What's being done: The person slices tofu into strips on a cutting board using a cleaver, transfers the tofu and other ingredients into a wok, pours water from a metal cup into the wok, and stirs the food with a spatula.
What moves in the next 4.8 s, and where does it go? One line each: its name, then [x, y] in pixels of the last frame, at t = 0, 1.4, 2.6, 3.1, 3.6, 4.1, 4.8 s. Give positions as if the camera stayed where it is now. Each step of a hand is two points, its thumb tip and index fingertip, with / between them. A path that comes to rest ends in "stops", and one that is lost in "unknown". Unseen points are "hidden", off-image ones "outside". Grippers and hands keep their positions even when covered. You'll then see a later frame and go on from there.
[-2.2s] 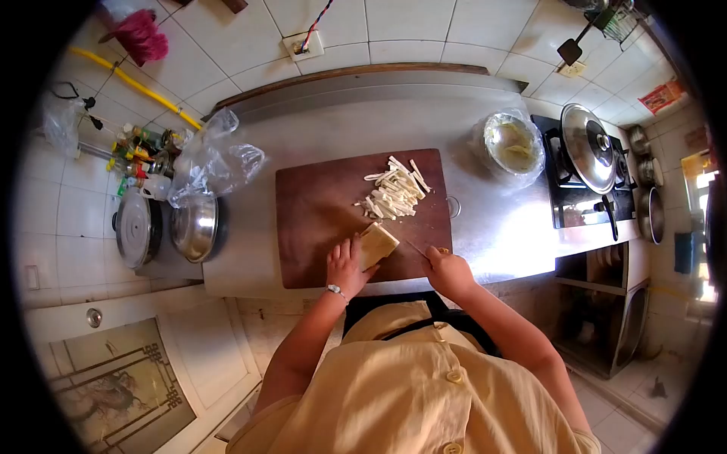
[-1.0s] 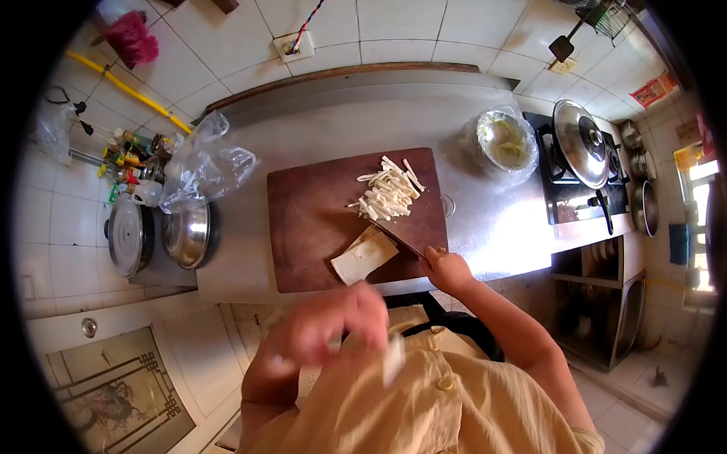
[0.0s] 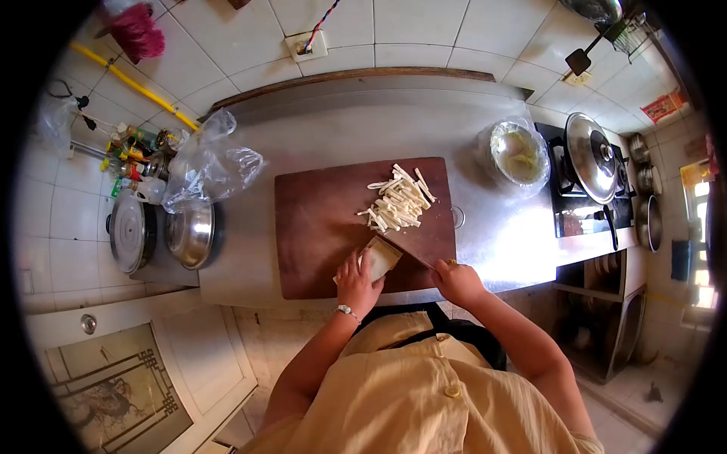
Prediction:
steel cleaver: [403, 250] [379, 245] [360, 234] [381, 233] [373, 244] [364, 241] [391, 247]
left hand: [381, 279]/[367, 251] [387, 267]/[385, 255] [385, 268]/[383, 258] [386, 265]/[385, 256] [386, 265]/[386, 252] [384, 271]/[384, 262] [385, 268]/[384, 258]
right hand: [434, 275]/[440, 272] [422, 279]/[428, 275] [401, 261]/[407, 255] [414, 259]/[425, 257] [420, 275]/[424, 273] [410, 268]/[410, 262] [420, 264]/[428, 260]

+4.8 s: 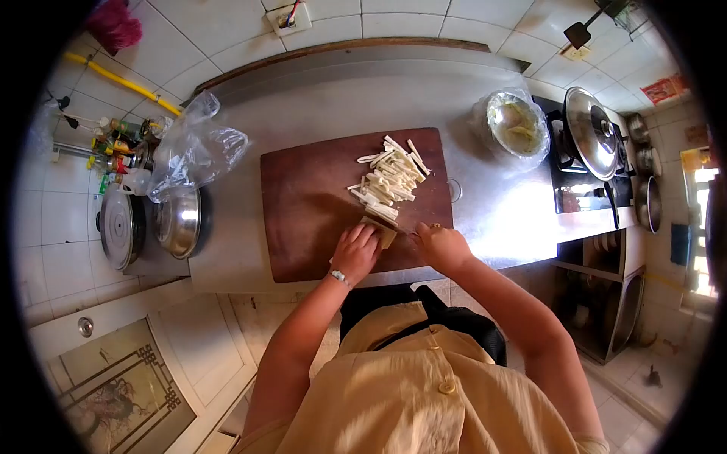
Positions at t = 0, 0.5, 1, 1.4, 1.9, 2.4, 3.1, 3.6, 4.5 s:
steel cleaver: [384, 222] [374, 228] [358, 219] [352, 210] [374, 233] [359, 224] [361, 217] [456, 193] [483, 202]
left hand: [379, 245]/[377, 235] [377, 245]/[376, 236] [373, 251]/[376, 241] [376, 248]/[376, 237] [375, 248]/[375, 235] [373, 251]/[375, 241] [374, 249]/[373, 239] [375, 247]/[376, 237] [414, 299]/[421, 289]
right hand: [416, 241]/[424, 236] [420, 260]/[426, 256] [399, 246]/[406, 242] [392, 237]/[402, 230] [424, 265]/[425, 260] [403, 253]/[408, 251] [398, 241]/[410, 239] [482, 245]/[493, 241] [488, 251]/[487, 240]

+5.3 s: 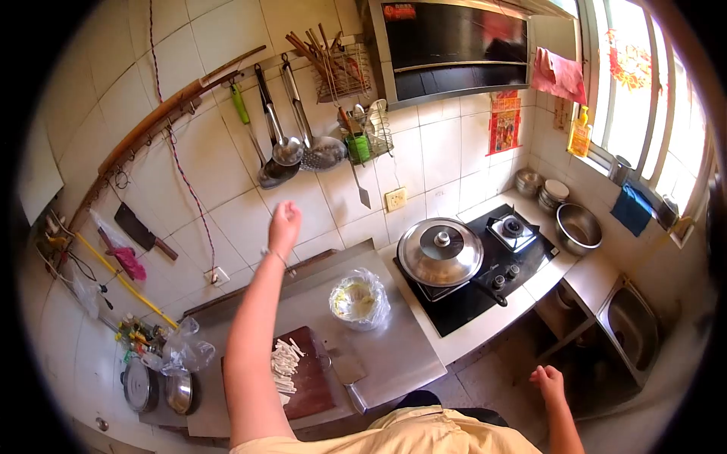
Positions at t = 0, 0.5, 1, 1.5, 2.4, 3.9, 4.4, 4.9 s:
steel ladle with black handle: [285, 145] [286, 148] [275, 155] [339, 162] [410, 292] [451, 282] [427, 313] [423, 279]
steel wok lid: [441, 250] [441, 250] [441, 250] [441, 250] [516, 230] [585, 282] stops
left hand: [292, 199]/[287, 195] [285, 125]/[266, 126] [266, 117]/[260, 121] [344, 141]/[329, 137] [416, 282]/[407, 275] [458, 284]/[448, 281] [464, 305]/[460, 302] [379, 300]/[381, 307]
right hand: [537, 370]/[535, 375] [544, 322]/[543, 320] [521, 272]/[519, 273] [474, 239]/[473, 232] [541, 223]/[544, 217] [585, 267]/[592, 259] [500, 288]/[487, 278] [487, 286]/[484, 279]

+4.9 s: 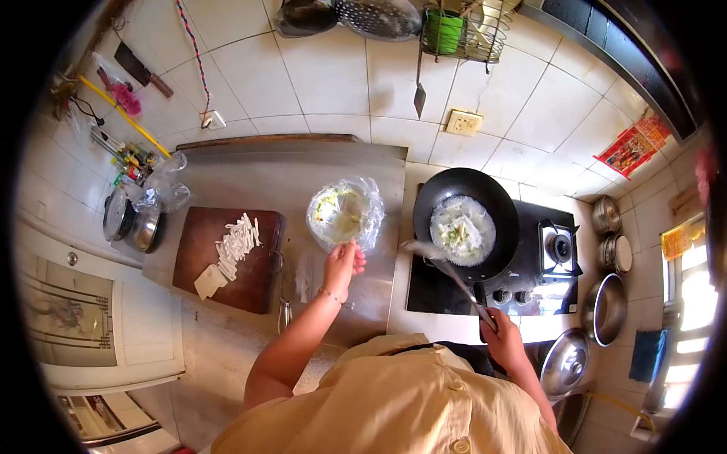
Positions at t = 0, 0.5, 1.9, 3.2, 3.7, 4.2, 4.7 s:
steel ladle with black handle: [427, 252] [483, 248] [515, 208] [494, 226] [493, 213] [503, 213] [503, 233]
steel bowl lined with plastic bag: [344, 215] [343, 215] [422, 226] [466, 226] [473, 226] [466, 241] [474, 246]
left hand: [358, 244]/[359, 249] [362, 232]/[360, 233] [403, 237]/[402, 227] [459, 200]/[458, 188] [452, 199]/[449, 183] [443, 240]/[443, 242] [450, 242]/[454, 240]
right hand: [484, 326]/[488, 314] [501, 339]/[504, 332] [547, 277]/[538, 268] [518, 300]/[522, 279] [524, 293]/[530, 271] [530, 303]/[537, 280] [531, 311]/[535, 290]

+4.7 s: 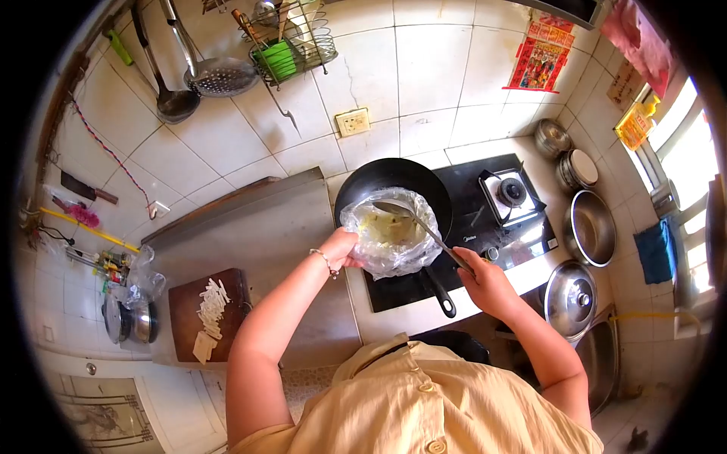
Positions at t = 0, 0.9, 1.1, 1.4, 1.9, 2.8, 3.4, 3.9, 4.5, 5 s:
steel ladle with black handle: [395, 210] [397, 209] [377, 222] [382, 220] [386, 221] [386, 200] [387, 219] [407, 189] [386, 187] [420, 208]
steel bowl lined with plastic bag: [390, 232] [385, 222] [388, 227] [389, 227] [385, 224] [368, 218] [374, 202] [390, 183] [392, 162] [380, 171]
left hand: [363, 238]/[370, 235] [353, 234]/[352, 216] [355, 237]/[357, 219] [357, 237]/[352, 213] [349, 233]/[341, 209] [333, 231]/[318, 209] [344, 206]/[347, 178] [359, 198]/[380, 174] [364, 159]/[396, 140] [349, 156]/[373, 134]
right hand: [462, 272]/[459, 250] [477, 268]/[458, 243] [470, 276]/[448, 253] [470, 278]/[447, 255] [476, 278]/[455, 256] [462, 258]/[453, 238] [448, 267]/[440, 249] [455, 247]/[447, 227] [463, 260]/[445, 233] [488, 271]/[474, 251]

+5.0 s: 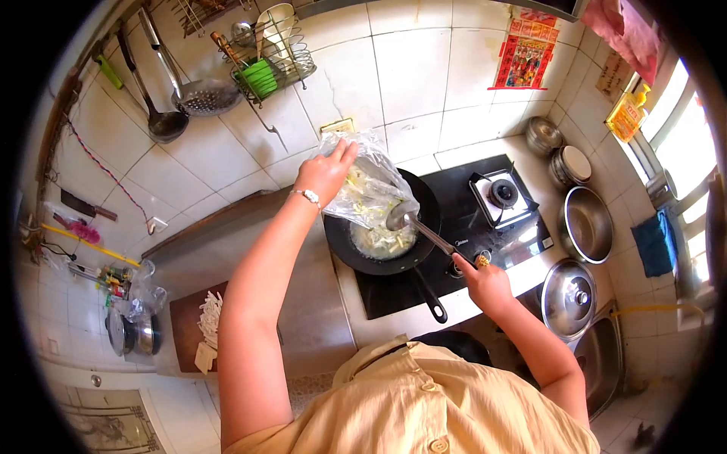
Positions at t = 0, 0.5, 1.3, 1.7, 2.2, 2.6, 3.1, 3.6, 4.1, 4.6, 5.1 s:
steel ladle with black handle: [403, 216] [371, 188] [371, 205] [361, 224] [294, 253] [293, 256] stops
steel bowl lined with plastic bag: [361, 182] [303, 214] [275, 286] [278, 289] [262, 311] [266, 309] [269, 311] [288, 320] [294, 323] [289, 321] [285, 320]
left hand: [331, 169]/[353, 145] [259, 224]/[255, 200] [249, 310]/[244, 294] [253, 313]/[247, 297] [241, 336]/[234, 320] [243, 333]/[237, 318] [250, 336]/[244, 321] [272, 345]/[265, 333] [277, 347]/[270, 334] [282, 344]/[271, 334] [253, 341]/[257, 333]
right hand: [474, 275]/[459, 256] [454, 258]/[443, 235] [430, 273]/[430, 252] [416, 291]/[417, 274] [330, 291]/[328, 289] [324, 308]/[329, 299] [303, 312]/[304, 313] [321, 312]/[321, 314] [331, 307]/[330, 303] [308, 308]/[309, 307] [328, 297]/[330, 297]

